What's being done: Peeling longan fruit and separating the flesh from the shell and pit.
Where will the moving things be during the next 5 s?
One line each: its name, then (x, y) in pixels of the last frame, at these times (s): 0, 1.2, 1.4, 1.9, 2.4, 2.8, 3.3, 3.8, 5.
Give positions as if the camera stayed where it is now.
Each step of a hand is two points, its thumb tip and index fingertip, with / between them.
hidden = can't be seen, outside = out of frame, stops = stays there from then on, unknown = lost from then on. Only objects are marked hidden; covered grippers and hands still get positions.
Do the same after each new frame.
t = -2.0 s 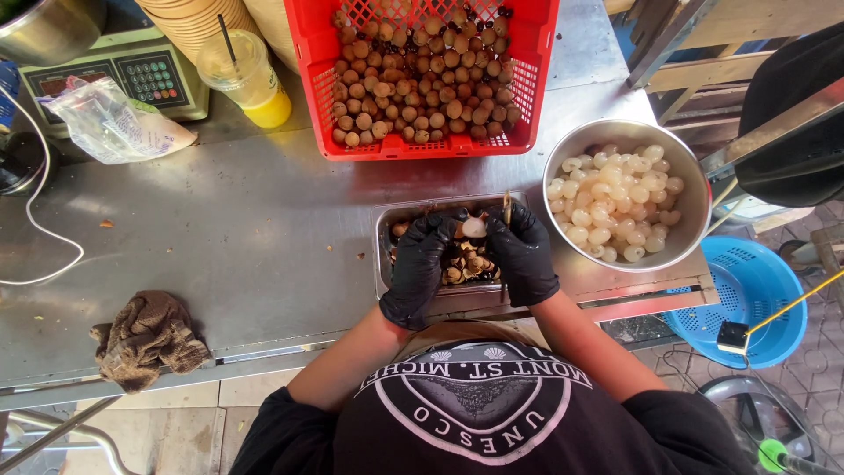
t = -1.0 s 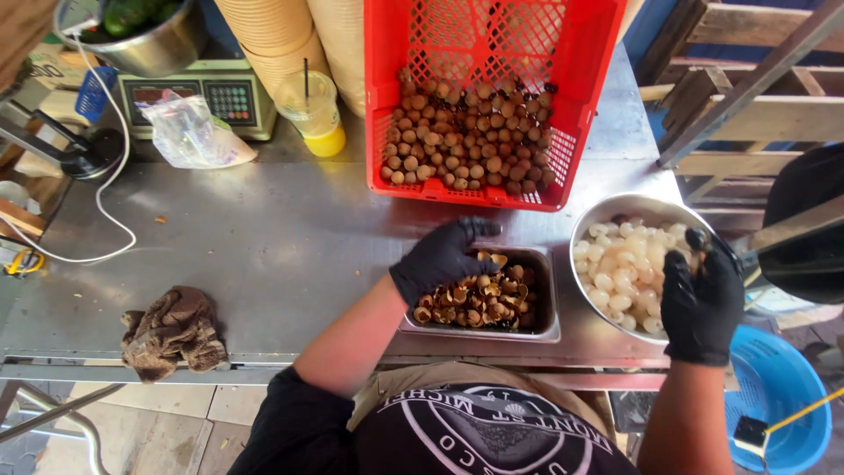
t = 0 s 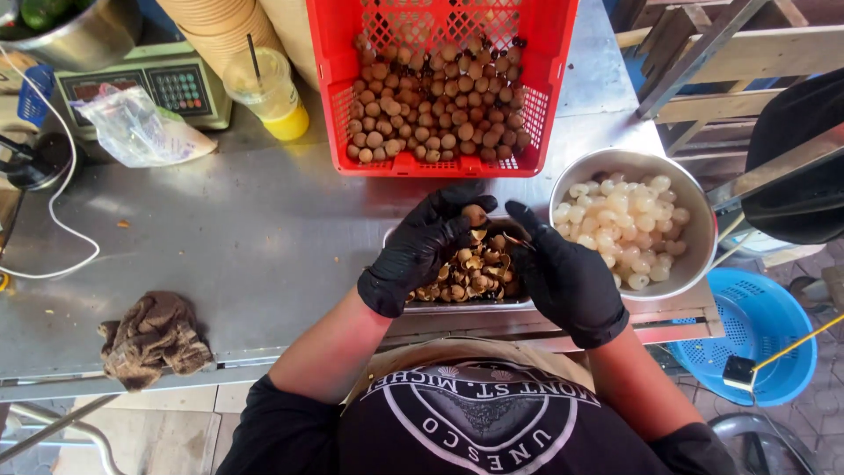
small paring knife: (516, 240) hidden hidden (476, 251) (471, 250) (478, 252) hidden hidden hidden
longan fruit: (473, 215) (469, 257) (462, 249) (462, 244) (462, 248) (467, 248) (466, 248) (471, 249) hidden
left hand: (468, 217)/(477, 191) (468, 261)/(485, 245) (463, 250)/(480, 233) (461, 259)/(463, 227) (465, 261)/(464, 244) (465, 256)/(473, 235) (460, 251)/(474, 234) (469, 250)/(482, 236) (457, 251)/(474, 241)
right hand: (519, 259)/(513, 212) (511, 249)/(500, 223) (503, 268)/(497, 246) (491, 277)/(488, 254) (480, 272)/(476, 249) (488, 271)/(482, 249) (488, 268)/(488, 252) (490, 268)/(487, 255) (490, 274)/(489, 263)

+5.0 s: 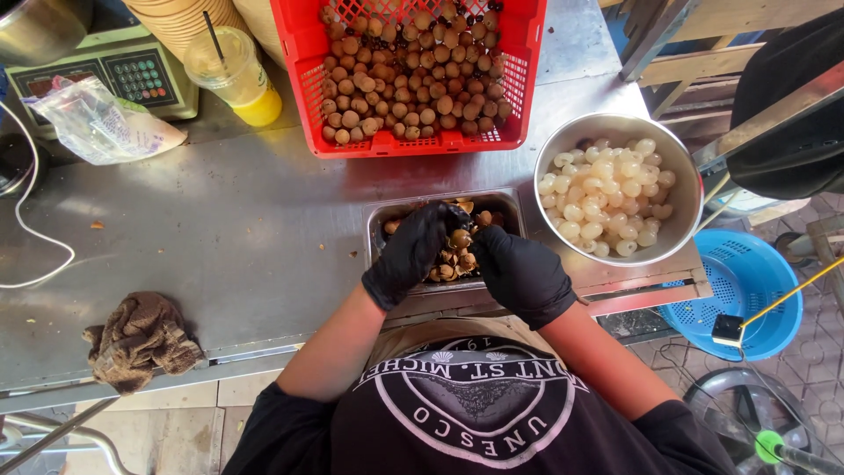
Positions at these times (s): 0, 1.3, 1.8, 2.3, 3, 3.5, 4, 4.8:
right hand: (483, 251)/(481, 239) (479, 238)/(478, 224) (481, 243)/(477, 227) (479, 249)/(476, 239) (480, 239)/(471, 243) (462, 240)/(462, 225) (475, 232)/(478, 206) (478, 234)/(475, 216)

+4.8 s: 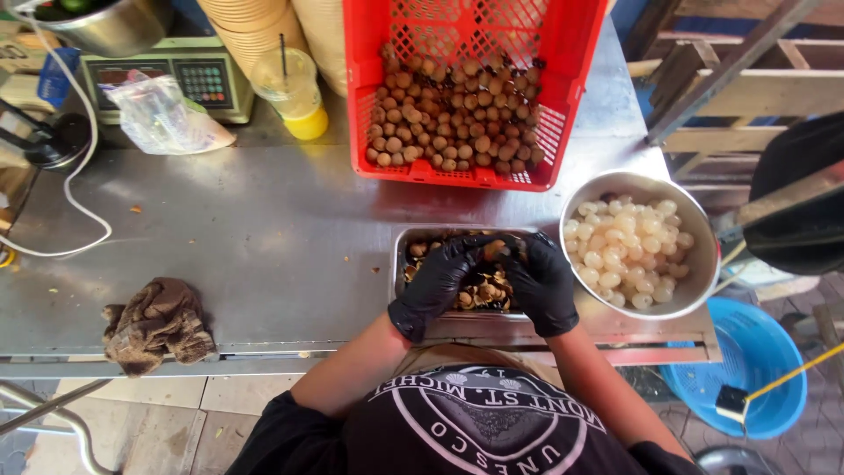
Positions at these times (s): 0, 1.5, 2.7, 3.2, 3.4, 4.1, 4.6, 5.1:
small paring knife: hidden (511, 247) (494, 247) (488, 245) hidden hidden hidden hidden
longan fruit: hidden (493, 229) (479, 233) (480, 240) (480, 243) hidden hidden hidden
left hand: (477, 259)/(493, 240) (479, 235)/(491, 214) (472, 242)/(478, 217) (478, 250)/(481, 225) (478, 249)/(487, 234) (476, 241)/(480, 243) (489, 242)/(490, 246) (486, 252)/(486, 256)
right hand: (505, 262)/(505, 245) (520, 266)/(507, 217) (503, 264)/(502, 248) (498, 262)/(497, 248) (498, 267)/(496, 250) (492, 271)/(489, 262) (498, 267)/(496, 255) (505, 248)/(507, 257)

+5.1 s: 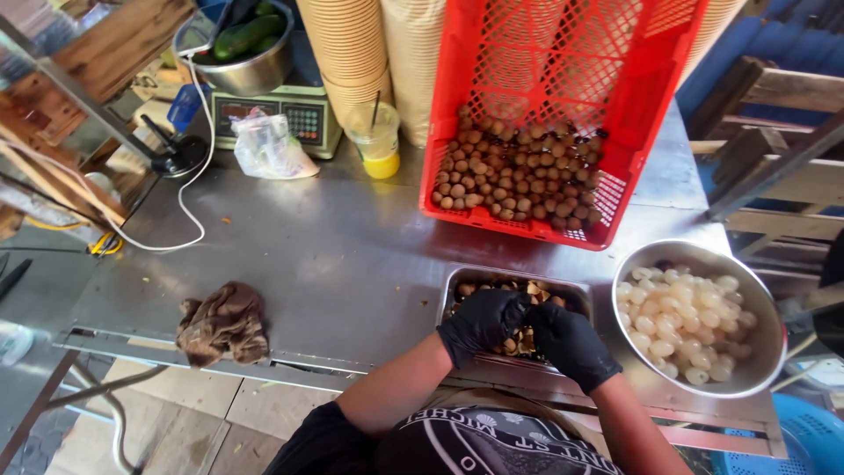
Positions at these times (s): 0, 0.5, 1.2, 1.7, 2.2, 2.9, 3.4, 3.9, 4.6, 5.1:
longan fruit: hidden (522, 306) (516, 295) (510, 298) (505, 306) (426, 298) (346, 293) (267, 300) (231, 282) (233, 284)
left hand: (528, 306)/(526, 311) (521, 290)/(527, 310) (508, 279)/(523, 289) (501, 280)/(507, 304) (498, 288)/(517, 297) (424, 289)/(435, 299) (326, 295)/(339, 279) (255, 302)/(261, 290) (221, 289)/(225, 276) (220, 290)/(228, 277)
right hand: (547, 306)/(548, 316) (534, 315)/(520, 315) (543, 307)/(528, 310) (531, 316)/(521, 312) (526, 331)/(522, 315) (434, 307)/(434, 305) (355, 294)/(353, 298) (291, 300)/(283, 305) (250, 279)/(253, 279) (257, 290)/(254, 290)

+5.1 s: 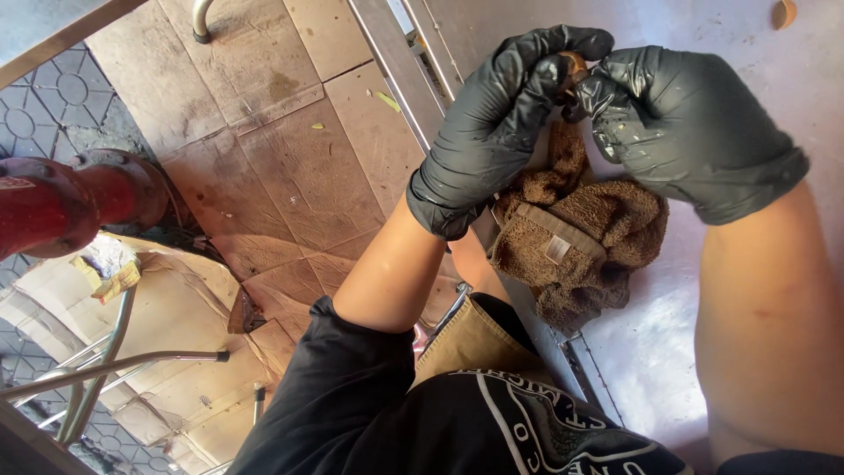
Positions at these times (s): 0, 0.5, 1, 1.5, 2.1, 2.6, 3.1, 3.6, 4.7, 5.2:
longan fruit: (571, 70) (563, 71) (552, 48) (537, 28) (769, 202) outside outside outside outside outside
left hand: (556, 73)/(583, 48) (542, 83)/(571, 56) (544, 70)/(575, 20) (525, 41)/outside (810, 241)/outside outside outside outside outside outside
right hand: (589, 119)/(580, 108) (578, 102)/(578, 85) (580, 92)/(584, 102) (547, 53)/(545, 34) (756, 199)/(721, 209) outside/(823, 421) outside outside outside outside

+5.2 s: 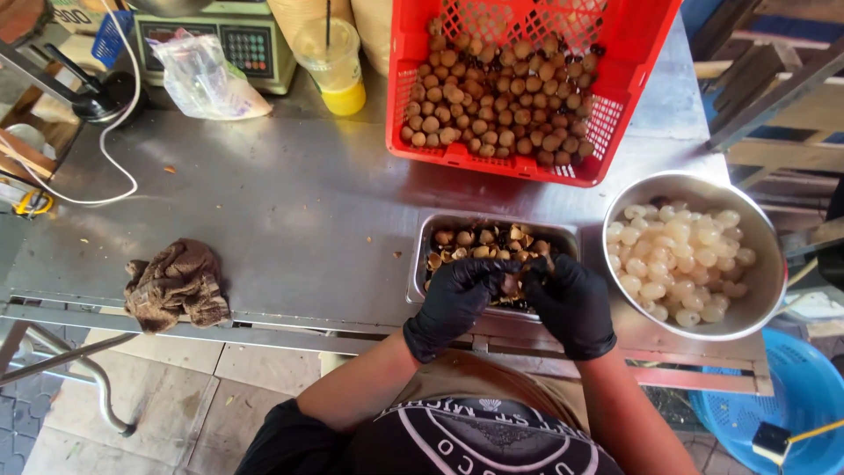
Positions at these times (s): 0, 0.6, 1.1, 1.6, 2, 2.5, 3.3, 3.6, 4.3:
small paring knife: (550, 264) (522, 280) (699, 235) (718, 272) (693, 284) hidden hidden (524, 267) (491, 250)
longan fruit: hidden hidden hidden hidden hidden hidden (495, 189) (493, 245) (481, 242)
left hand: (499, 279)/(510, 265) (498, 282)/(505, 263) (498, 265)/(500, 236) (491, 128)/(462, 83) (589, 100)/(583, 50) (445, 66)/(441, 65) (485, 203)/(504, 177) (482, 247)/(494, 231) (478, 254)/(483, 229)
right hand: (526, 280)/(537, 274) (519, 289)/(522, 270) (679, 252)/(691, 240) (685, 284)/(701, 250) (665, 292)/(679, 257) unknown

